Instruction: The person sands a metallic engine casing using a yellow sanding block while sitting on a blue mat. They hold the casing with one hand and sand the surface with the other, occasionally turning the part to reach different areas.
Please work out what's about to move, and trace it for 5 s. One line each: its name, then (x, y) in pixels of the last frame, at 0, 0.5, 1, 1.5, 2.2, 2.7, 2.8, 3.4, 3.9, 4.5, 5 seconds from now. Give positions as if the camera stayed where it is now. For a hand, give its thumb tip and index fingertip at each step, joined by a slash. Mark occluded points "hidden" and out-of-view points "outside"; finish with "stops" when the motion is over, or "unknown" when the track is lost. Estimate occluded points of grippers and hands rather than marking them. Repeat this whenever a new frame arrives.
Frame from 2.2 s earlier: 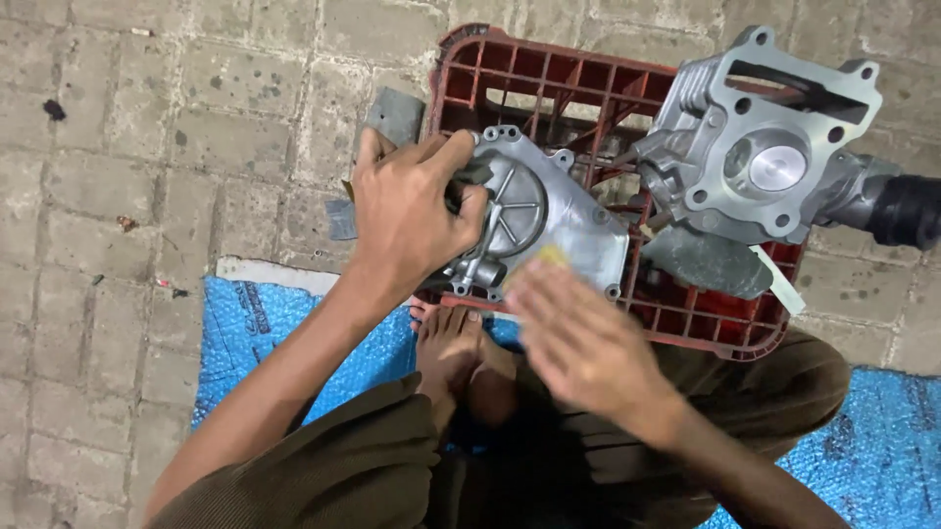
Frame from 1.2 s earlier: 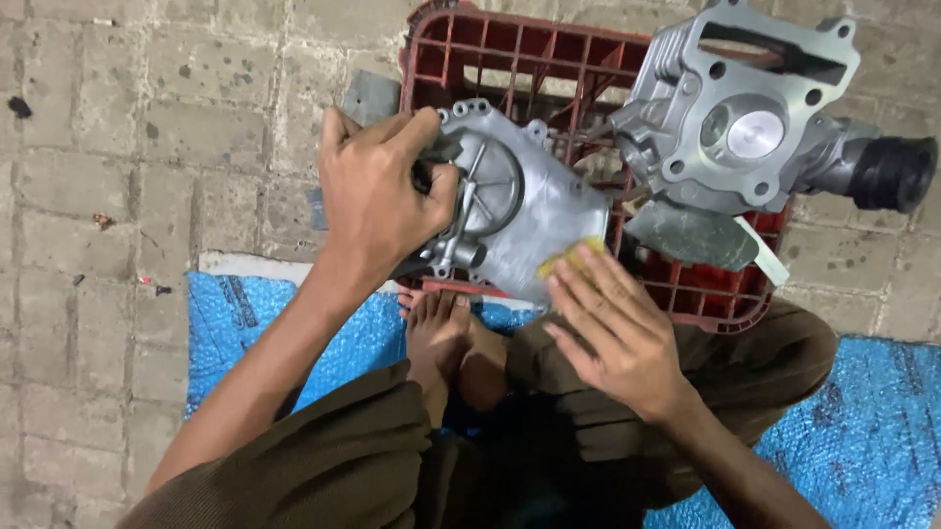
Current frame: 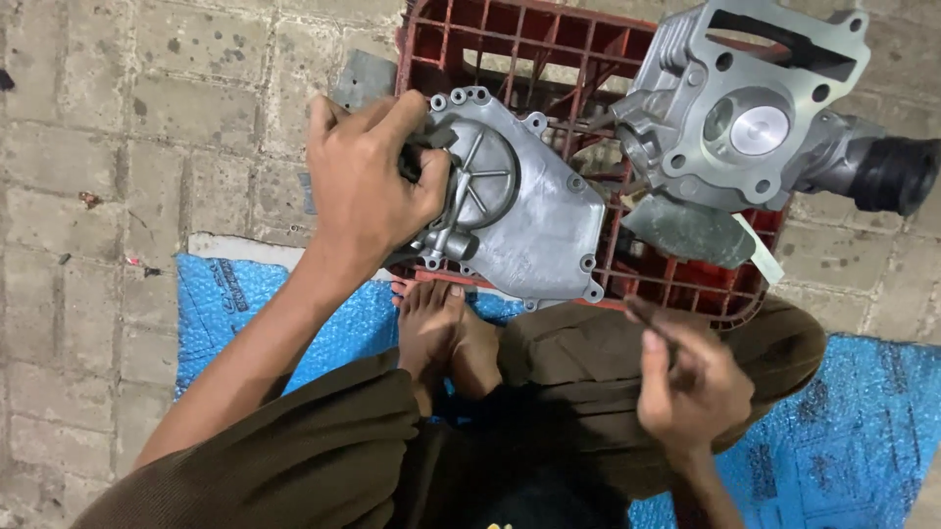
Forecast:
silver metal engine casing cover: (503, 198) (508, 194) (484, 188) (486, 185) (490, 187) stops
yellow and gray sandpaper piece: (654, 320) (590, 302) (609, 278) (602, 239) (616, 244) (602, 258) (599, 269) (594, 260) (607, 251) (622, 240) (620, 246)
dark gray rag: (421, 153) (423, 174) (406, 223) (429, 201) (435, 200) stops
left hand: (421, 147)/(421, 127) (450, 193)/(428, 138) (440, 225)/(402, 195) (457, 216)/(433, 127) (460, 215)/(448, 126) (462, 213)/(450, 127) (463, 214)/(450, 126) (462, 210)/(452, 128) stops
right hand: (647, 327)/(658, 310) (575, 308)/(575, 295) (590, 287)/(593, 281) (596, 253)/(584, 244) (594, 264)/(580, 254) (590, 261)/(585, 248) (592, 264)/(588, 256) (597, 256)/(593, 248) (603, 258)/(596, 247) (598, 257)/(584, 248) (597, 256)/(587, 247)

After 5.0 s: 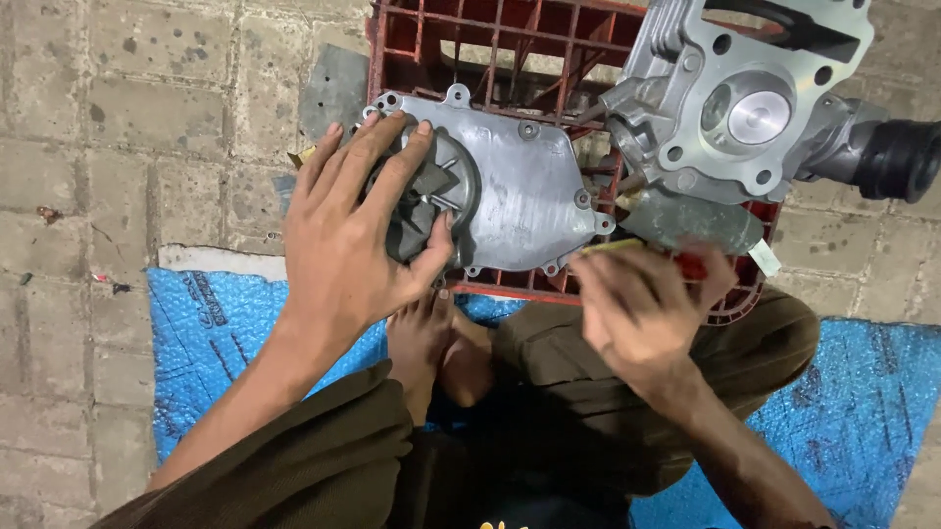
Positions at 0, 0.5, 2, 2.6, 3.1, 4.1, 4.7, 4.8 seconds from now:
silver metal engine casing cover: (478, 190) (481, 188) (479, 189) (480, 190) (484, 192) (473, 196) (476, 213) (477, 209)
yellow and gray sandpaper piece: (609, 248) (597, 256) (598, 251) (609, 245) (626, 237) (622, 286) stops
dark gray rag: (416, 203) (419, 201) (417, 203) (417, 203) (422, 207) (407, 213) (375, 235) (369, 231)
left hand: (440, 213)/(429, 129) (444, 213)/(430, 127) (439, 214)/(427, 130) (440, 213)/(429, 131) (441, 214)/(429, 133) (421, 218)/(414, 141) (363, 198)/(401, 143) (351, 192)/(393, 139)
right hand: (586, 259)/(575, 250) (577, 270)/(567, 259) (586, 277)/(563, 261) (591, 274)/(572, 257) (616, 251)/(603, 240) (609, 256)/(615, 256) (627, 223)/(611, 249) (630, 230)/(614, 253)

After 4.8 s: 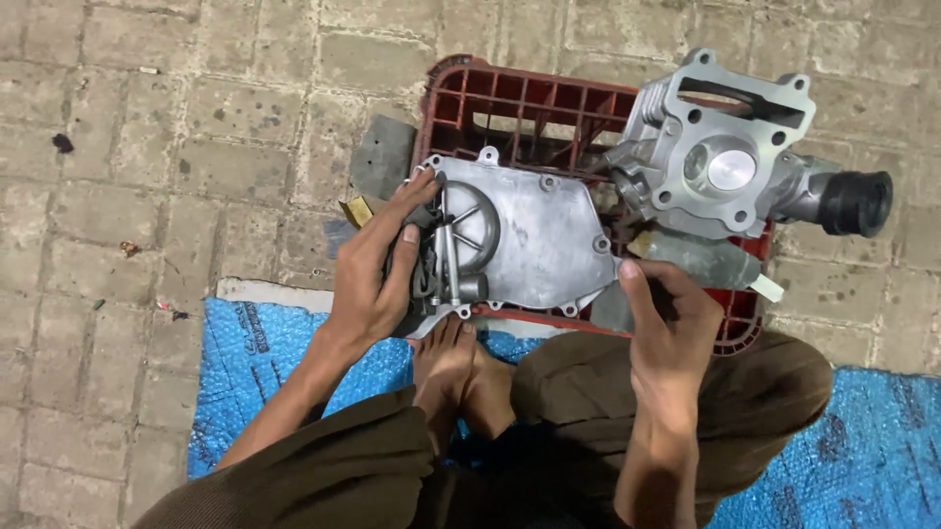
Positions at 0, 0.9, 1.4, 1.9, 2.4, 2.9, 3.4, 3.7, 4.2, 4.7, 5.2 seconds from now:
silver metal engine casing cover: (500, 240) (508, 294) (547, 224) (524, 225) (485, 227) (404, 215) (339, 172) (359, 172) (368, 181) (388, 194) (397, 191)
yellow and gray sandpaper piece: (617, 306) (741, 351) (803, 142) (646, 90) (746, 226) (721, 219) (702, 219) (711, 219) (699, 237) (472, 193) (484, 219)
dark gray rag: (416, 250) (325, 157) (492, 163) (429, 172) (337, 184) stops
left hand: (401, 221)/(436, 182) (334, 148)/(315, 98) (438, 174)/(486, 205) (431, 233)/(513, 178) (383, 257)/(448, 198) (294, 239)/(360, 196) (233, 220)/(291, 148) (235, 227)/(336, 163) (296, 269)/(354, 148) (316, 294)/(408, 157) (336, 297)/(423, 153)
right hand: (628, 260)/(615, 281) (659, 304)/(672, 294) (680, 120)/(678, 123) (606, 103)/(620, 64) (758, 222)/(779, 212) (745, 229)/(776, 231) (722, 223)/(754, 225) (740, 231)/(762, 235) (716, 251)/(755, 241) (457, 263)/(454, 253) (490, 261)/(478, 248)

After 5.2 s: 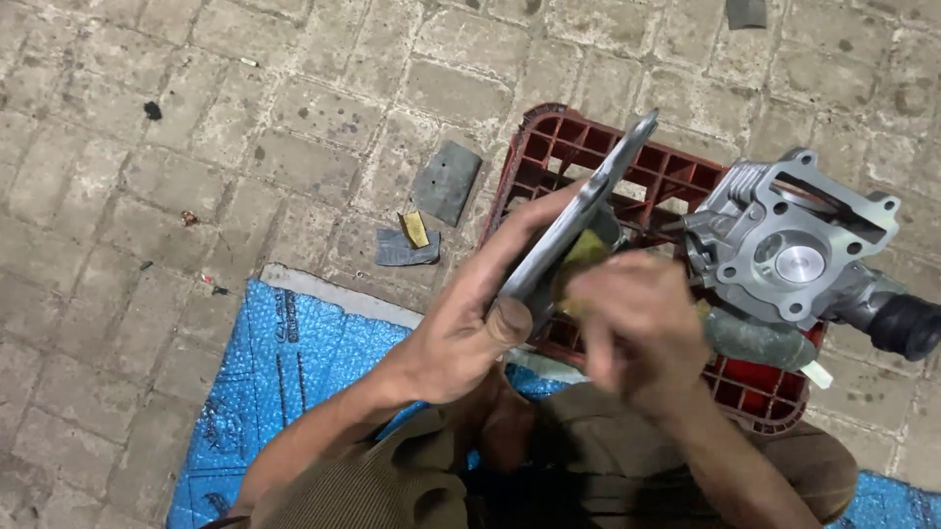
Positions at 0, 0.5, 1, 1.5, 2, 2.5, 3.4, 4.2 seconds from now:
silver metal engine casing cover: (570, 232) (574, 229) (570, 232) (573, 241) (575, 244) (574, 242) (578, 241) (575, 288)
left hand: (516, 320)/(581, 199) (527, 328)/(589, 199) (528, 326)/(590, 197) (529, 333)/(596, 199) (534, 341)/(597, 212) (537, 341)/(595, 212) (534, 336)/(594, 217) (510, 404)/(584, 274)
right hand: (577, 301)/(578, 288) (556, 346)/(552, 324) (547, 341)/(551, 344) (551, 334)/(549, 329) (529, 350)/(530, 333) (551, 363)/(568, 363) (545, 354)/(550, 324) (524, 369)/(534, 349)

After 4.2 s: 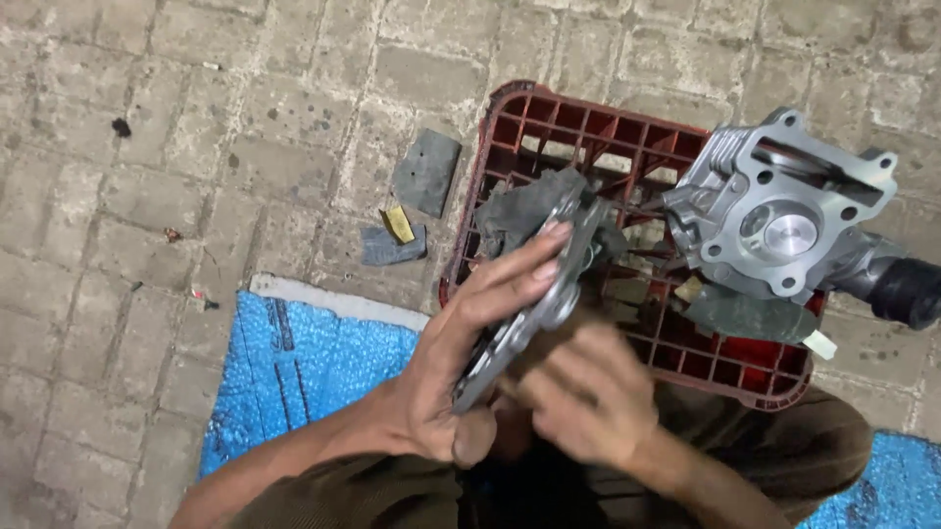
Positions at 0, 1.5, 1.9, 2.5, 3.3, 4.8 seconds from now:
silver metal engine casing cover: (537, 301) (562, 305) (557, 293) (555, 287) (557, 253) (563, 202)
yellow and gray sandpaper piece: hidden hidden hidden (577, 315) (529, 353) (588, 273)
silver cylinder head with black intake: (784, 209) (784, 209) (784, 209) (752, 252) stops
left hand: (471, 434)/(549, 283) (497, 431)/(573, 285) (493, 430)/(573, 280) (508, 399)/(572, 272) (538, 369)/(529, 237) (538, 304)/(569, 177)
right hand: (513, 369)/(521, 349) (525, 368)/(526, 362) (551, 368)/(552, 362) (546, 311)/(553, 327) (526, 353)/(502, 365) (525, 322)/(538, 332)

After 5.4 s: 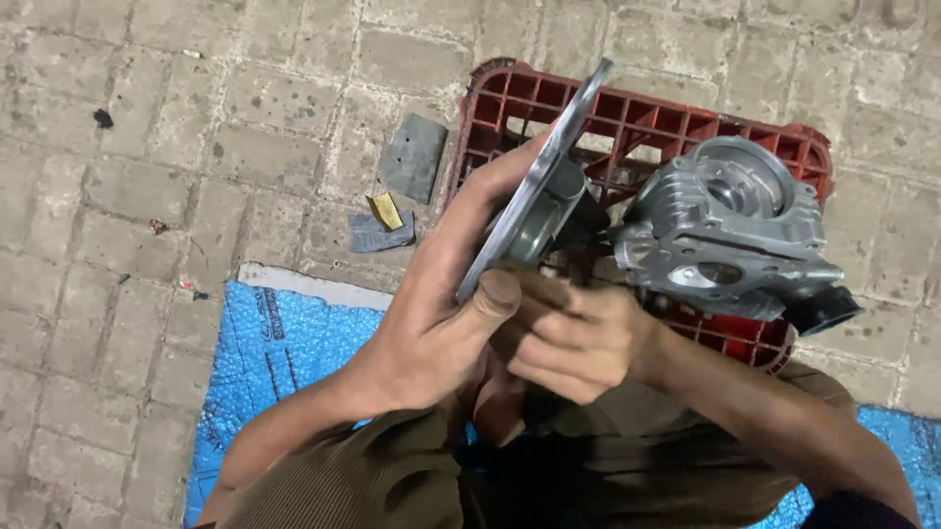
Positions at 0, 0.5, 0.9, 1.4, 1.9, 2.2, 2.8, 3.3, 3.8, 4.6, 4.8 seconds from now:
silver metal engine casing cover: (535, 191) (527, 192) (479, 172) (414, 206) (410, 211) (416, 211) (411, 217) (422, 230) (418, 234) (418, 230) (414, 221)
yellow and gray sandpaper piece: (582, 251) (592, 247) (600, 243) (561, 286) (559, 287) (555, 286) (574, 334) (565, 314) (570, 311) (501, 336) (511, 317)
left hand: (503, 284)/(546, 156) (507, 280)/(542, 155) (430, 243)/(452, 160) (314, 191)/(399, 158) (320, 208)/(381, 181) (374, 218)/(403, 203) (359, 236)/(384, 217) (344, 225)/(378, 207) (361, 240)/(398, 235) (388, 253)/(395, 236) (391, 249)/(389, 228)
right hand: (511, 315)/(494, 329) (507, 310)/(489, 331) (614, 268)/(612, 246) (580, 279)/(563, 278) (582, 277)/(562, 280) (573, 276)/(552, 281) (586, 337)/(582, 323) (568, 325)/(575, 314) (568, 321)/(577, 307) (491, 351)/(501, 328) (510, 331)/(510, 317)

